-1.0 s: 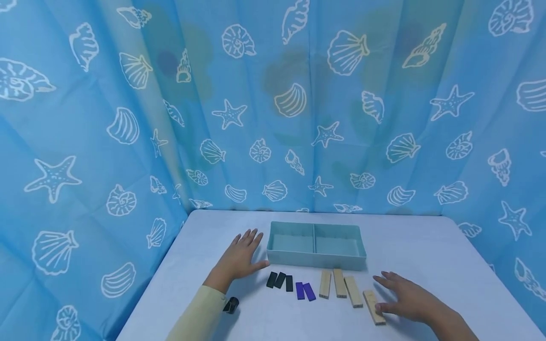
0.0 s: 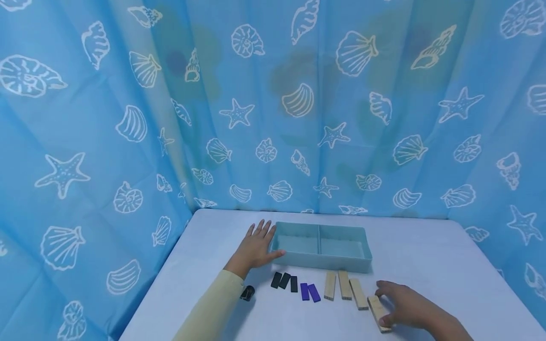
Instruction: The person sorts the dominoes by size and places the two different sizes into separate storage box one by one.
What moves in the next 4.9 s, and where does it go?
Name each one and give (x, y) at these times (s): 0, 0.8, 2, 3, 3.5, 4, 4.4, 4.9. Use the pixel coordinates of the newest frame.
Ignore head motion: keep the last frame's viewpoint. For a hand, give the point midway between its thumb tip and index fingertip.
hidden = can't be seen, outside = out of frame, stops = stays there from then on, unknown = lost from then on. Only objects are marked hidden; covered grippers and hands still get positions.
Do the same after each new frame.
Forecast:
large wooden domino block: (380, 314) (378, 288) (339, 236) (325, 246) stops
right hand: (373, 304) (376, 281) (341, 232) (328, 246) (327, 246) (327, 245) (331, 240) (340, 242)

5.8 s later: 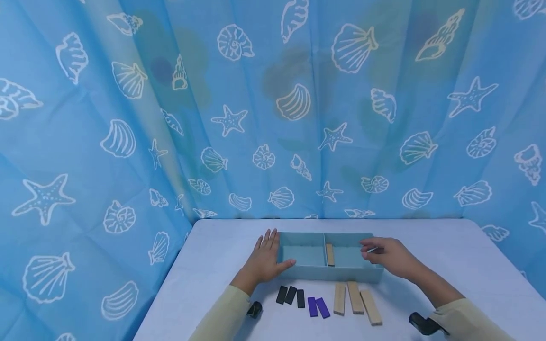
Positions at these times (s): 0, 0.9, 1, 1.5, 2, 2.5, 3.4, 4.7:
large wooden domino block: (371, 307) (371, 307) (371, 307) (371, 307) (371, 307) (372, 307) (369, 303) (363, 292)
right hand: (360, 246) (371, 279) (372, 282) (371, 291) (368, 301) (367, 302) (365, 298) (361, 285)

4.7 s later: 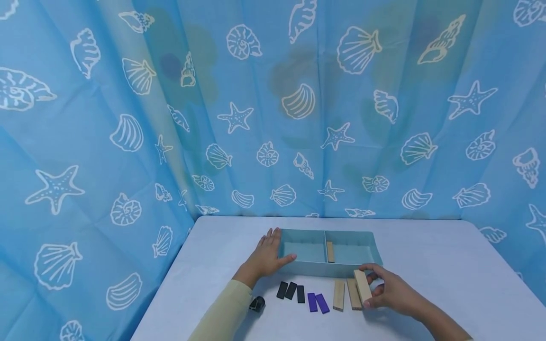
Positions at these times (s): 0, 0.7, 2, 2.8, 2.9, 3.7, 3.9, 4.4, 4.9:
large wooden domino block: (363, 287) (363, 269) (349, 246) (344, 246) (344, 246) (340, 251) stops
right hand: (361, 281) (361, 264) (348, 242) (344, 241) (343, 241) (340, 248) (339, 248) (340, 251) (340, 255)

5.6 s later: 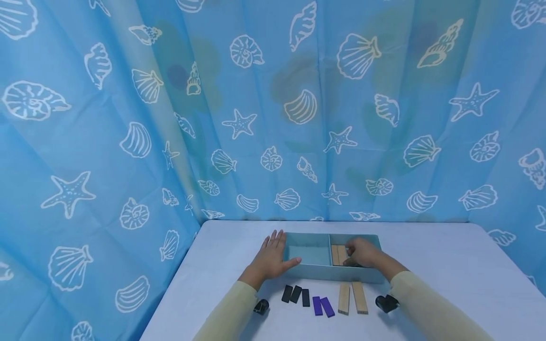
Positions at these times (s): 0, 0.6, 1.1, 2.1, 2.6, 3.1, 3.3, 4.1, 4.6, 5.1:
right hand: (346, 252) (353, 249) (360, 250) (364, 270) (363, 281) (359, 289) (358, 289) (359, 295) stops

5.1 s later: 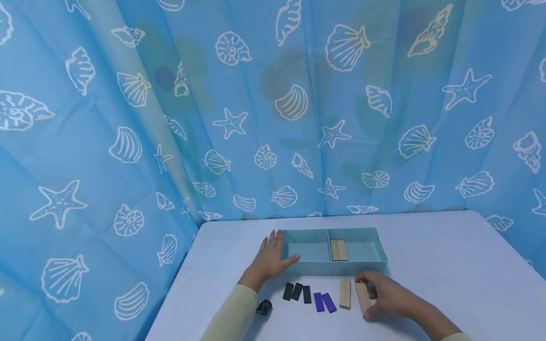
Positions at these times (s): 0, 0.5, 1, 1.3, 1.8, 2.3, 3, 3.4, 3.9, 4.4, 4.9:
large wooden domino block: (363, 298) (359, 297) (360, 297) (359, 296) (357, 293) (358, 291) (364, 276) (363, 255) (355, 242) (352, 244) (352, 247)
right hand: (359, 292) (357, 290) (356, 286) (356, 286) (356, 285) (358, 284) (363, 266) (362, 247) (355, 233) (354, 239) (355, 243)

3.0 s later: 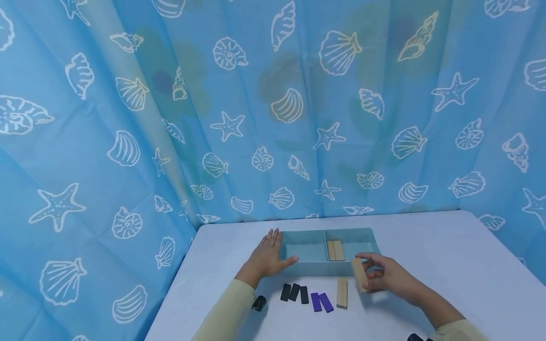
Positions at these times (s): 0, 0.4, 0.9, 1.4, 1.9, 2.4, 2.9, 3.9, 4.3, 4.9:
large wooden domino block: (360, 275) (359, 254) (351, 242) (348, 244) (349, 247) stops
right hand: (359, 265) (358, 246) (351, 233) (350, 239) (351, 243) (352, 247) (352, 252) stops

